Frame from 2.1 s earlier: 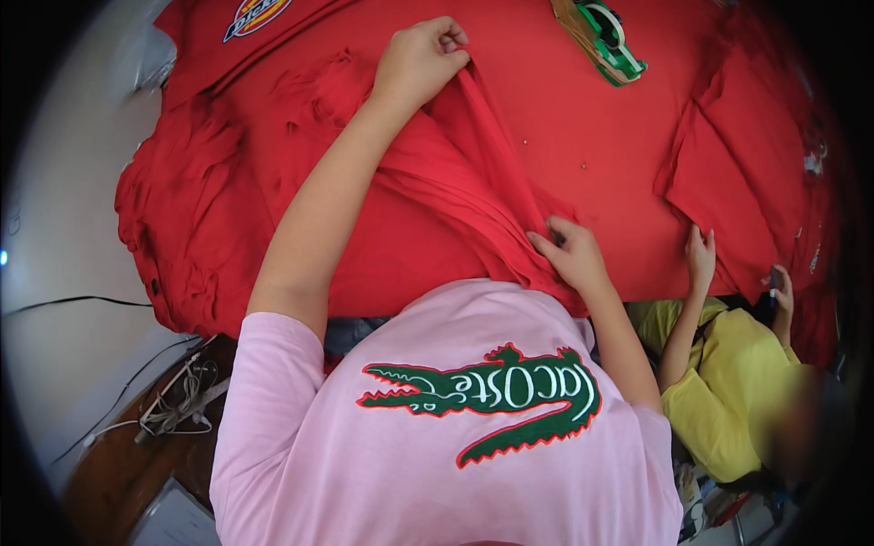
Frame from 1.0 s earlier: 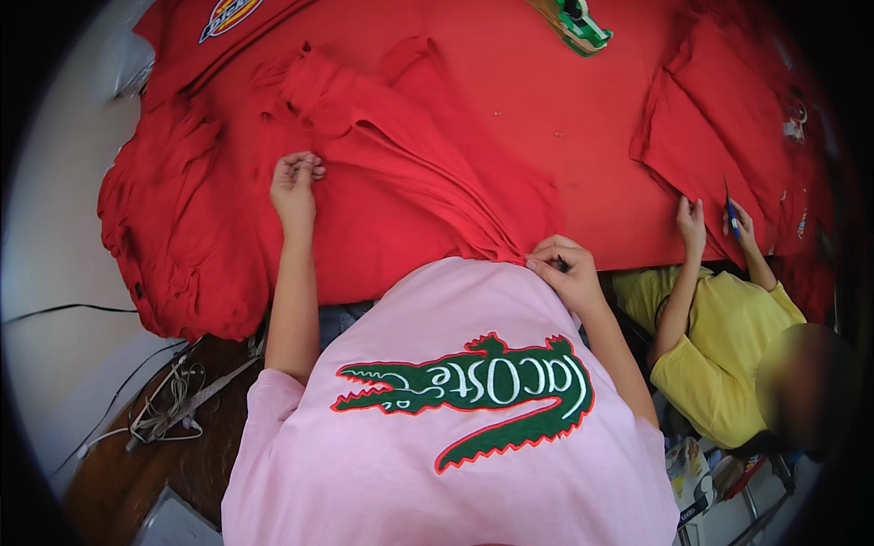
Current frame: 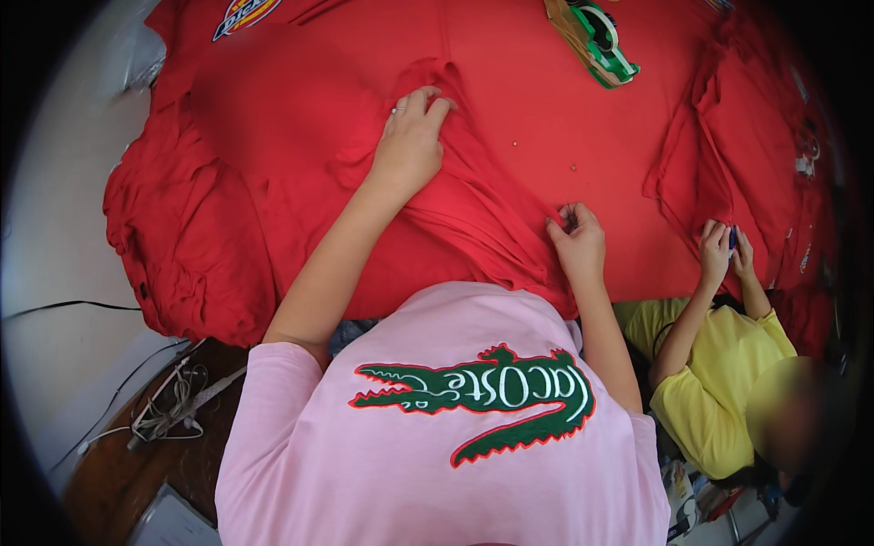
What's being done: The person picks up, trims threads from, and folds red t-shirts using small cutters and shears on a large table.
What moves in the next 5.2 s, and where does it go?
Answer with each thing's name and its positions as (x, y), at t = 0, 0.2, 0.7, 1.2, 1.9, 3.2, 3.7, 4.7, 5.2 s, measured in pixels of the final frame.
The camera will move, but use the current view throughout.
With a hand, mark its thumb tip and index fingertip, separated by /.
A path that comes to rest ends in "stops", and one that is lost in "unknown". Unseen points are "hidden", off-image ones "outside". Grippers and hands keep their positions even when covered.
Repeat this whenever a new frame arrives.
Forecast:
stack of red t-shirts: (417, 198) (423, 198) (411, 191) (403, 202) (378, 215) (399, 185) (390, 201) (386, 190) (361, 211)
small blue thread snips: (569, 218) (575, 225) (569, 229) (545, 279) (544, 280) (546, 206) (552, 143) (398, 147) (391, 122)
left hand: (425, 138)/(450, 109) (422, 132)/(454, 120) (428, 91)/(435, 55) (345, 134)/(340, 134) (338, 158)/(323, 162) (474, 177)/(481, 140) (283, 218)/(269, 203) (286, 168)/(253, 154) (298, 307)/(304, 310)
right hand: (553, 222)/(565, 219) (557, 221)/(564, 217) (538, 233)/(547, 220) (522, 290)/(514, 277) (526, 289)/(515, 278) (559, 195)/(532, 162) (557, 145)/(531, 116) (405, 148)/(373, 132) (371, 129)/(373, 105)

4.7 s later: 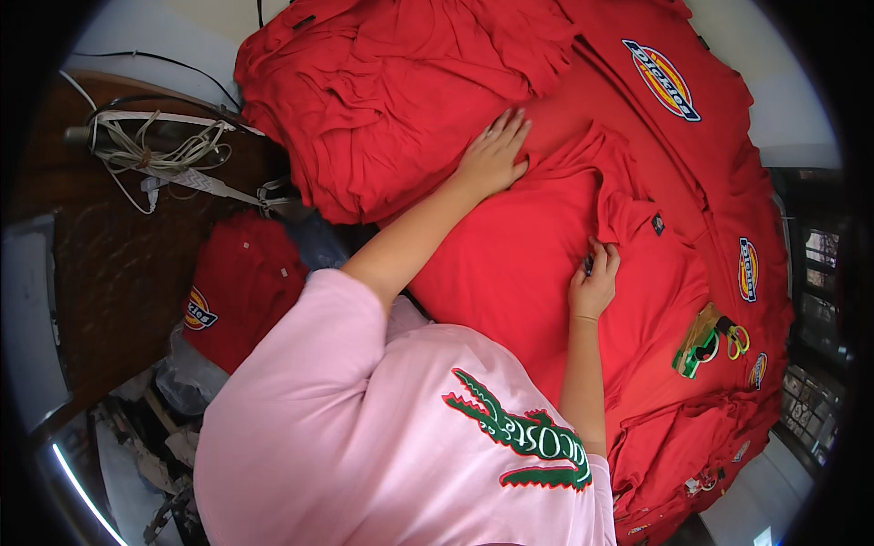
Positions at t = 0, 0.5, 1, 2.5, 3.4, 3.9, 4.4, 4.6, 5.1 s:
stack of red t-shirts: (546, 266) (541, 270) (553, 264) (558, 277) (555, 268) (554, 271) (560, 279) (548, 284) (548, 281)
small blue thread snips: (589, 265) (610, 255) (694, 210) (677, 245) (633, 160) (651, 162) (683, 268) (665, 287) (596, 279)
left hand: (524, 159)/(529, 119) (397, 243)/(392, 247) (502, 164)/(498, 166) (483, 252)/(493, 252) (477, 248)/(474, 235) (467, 222)/(457, 214) (463, 272)/(480, 262) (461, 288)/(483, 280) (463, 287)/(477, 278)
right hand: (588, 269)/(594, 240) (597, 240)/(615, 233) (679, 190)/(672, 197) (658, 233)/(668, 234) (613, 151)/(627, 139) (633, 149)/(634, 148) (664, 246)/(671, 253) (649, 272)/(660, 273) (601, 283)/(604, 248)

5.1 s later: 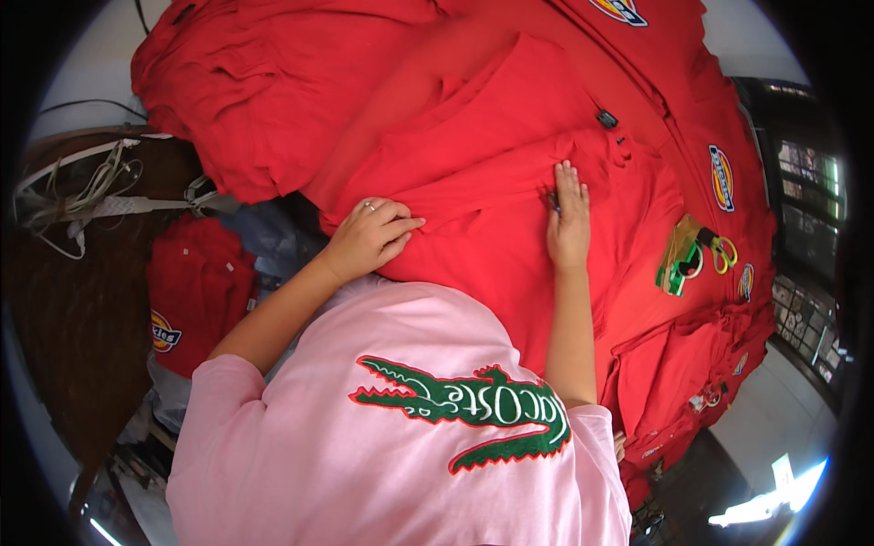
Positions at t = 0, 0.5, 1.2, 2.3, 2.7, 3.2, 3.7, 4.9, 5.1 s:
stack of red t-shirts: (498, 212) (504, 202) (511, 214) (502, 207) (494, 202) (514, 211) (503, 217) (518, 212) (516, 220)
small blue thread snips: (553, 201) (588, 198) (634, 196) (576, 65) (563, 59) (646, 166) hidden (653, 166) (637, 220)
left hand: (405, 237)/(418, 224) (381, 154)/(371, 129) (403, 238)/(416, 228) (395, 160)/(386, 158) (330, 210)/(318, 208) (389, 207)/(404, 195) (417, 231)/(435, 201) (425, 202)/(420, 193) (435, 237)/(433, 236)
right hand: (560, 205)/(556, 166) (577, 71)/(570, 61) (622, 184)/(621, 171) (565, 65)/(565, 50) (551, 59)/(551, 46) (633, 154)/(628, 142) (599, 178)/(594, 144) (641, 160)/(638, 143) (630, 214)/(629, 203)

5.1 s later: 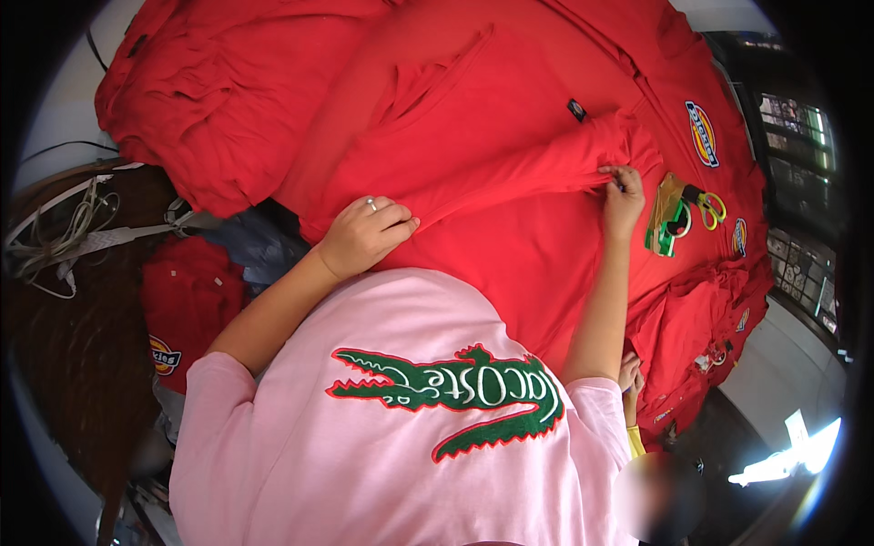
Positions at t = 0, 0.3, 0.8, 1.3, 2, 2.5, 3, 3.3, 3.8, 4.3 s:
stack of red t-shirts: (492, 198) (488, 201) (476, 194) (481, 184) (484, 196) (483, 199) (482, 183) (479, 184) (485, 204) (481, 204)
small blue thread snips: (619, 186) (608, 195) (658, 163) (519, 45) (599, 175) (608, 165) (588, 114) (573, 82) (593, 179) (594, 180)
left hand: (410, 225)/(407, 224) (415, 223)/(409, 224) (419, 234)/(409, 231) (369, 160)/(357, 139) (390, 237)/(391, 232) (386, 211)/(384, 198) (371, 178)/(357, 156) (377, 215)/(378, 206) (378, 226)/(384, 223) (371, 229)/(374, 221)
right hand: (611, 180)/(608, 168) (602, 190)/(600, 177) (640, 142)/(645, 138) (508, 45)/(521, 23) (602, 168)/(601, 150) (598, 153)/(607, 156) (498, 50)/(503, 33) (558, 82)/(555, 69) (590, 179)/(586, 162) (589, 180)/(586, 161)

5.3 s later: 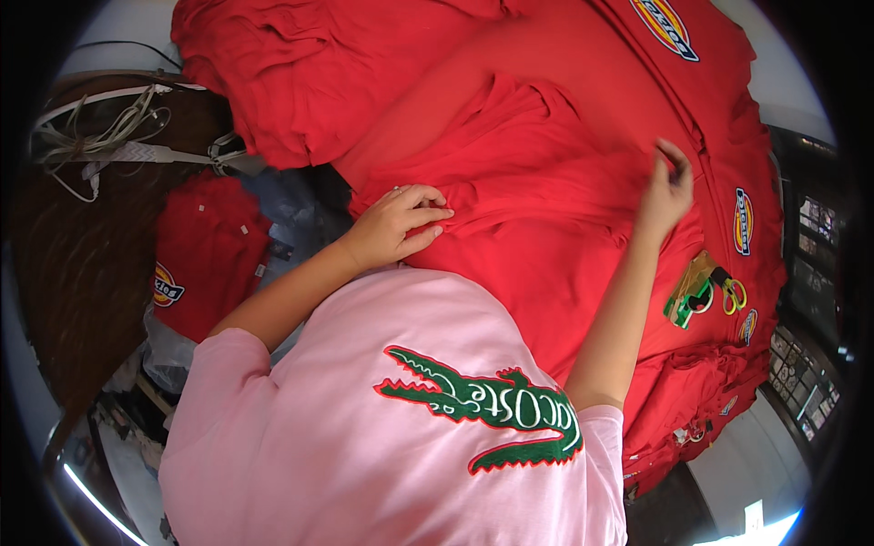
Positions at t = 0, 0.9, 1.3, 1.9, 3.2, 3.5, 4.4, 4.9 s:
stack of red t-shirts: (535, 225) (523, 224) (526, 233) (530, 230) (514, 238) (509, 234) (527, 246) (520, 255)
small blue thread snips: hidden (639, 200) (596, 256) hidden (591, 259) (571, 235) (610, 235) (591, 262)
left hand: (436, 233)/(446, 216) (394, 197)/(383, 185) (402, 251)/(403, 231) (466, 229)/(484, 211) (377, 240)/(368, 224) (395, 219)/(359, 186) (390, 226)/(372, 227) (391, 235)/(370, 208)
right hand: (654, 150)/(659, 143) (622, 183)/(631, 177) (595, 250)/(607, 229) (553, 116)/(559, 91) (588, 251)/(588, 241) (567, 219)/(573, 216) (592, 223)/(597, 222) (576, 255)/(581, 255)

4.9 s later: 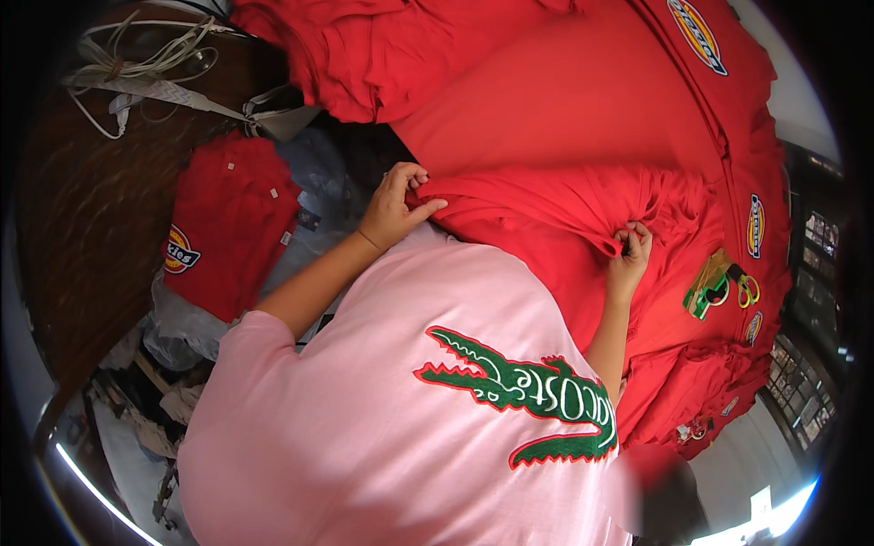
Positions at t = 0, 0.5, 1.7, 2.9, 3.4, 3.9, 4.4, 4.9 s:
stack of red t-shirts: (560, 235) (561, 242) (570, 232) (582, 216) (569, 213) (575, 202) (592, 186) (581, 206)
small blue thread snips: (627, 246) (642, 253) (664, 246) (621, 347) stops
left hand: (442, 203)/(424, 174) (440, 202)/(422, 177) (531, 204)/(576, 158) (529, 93)/(513, 45) (473, 158)/(455, 109) (531, 146)/(513, 96) (569, 87)/(574, 49) (462, 110)/(446, 76)
right hand: (612, 239)/(617, 239) (625, 244)/(629, 240) (638, 225)/(658, 226) (617, 345)/(632, 343) (613, 309)/(639, 323) (613, 295)/(627, 302) (667, 265)/(682, 270) (607, 336)/(615, 334)

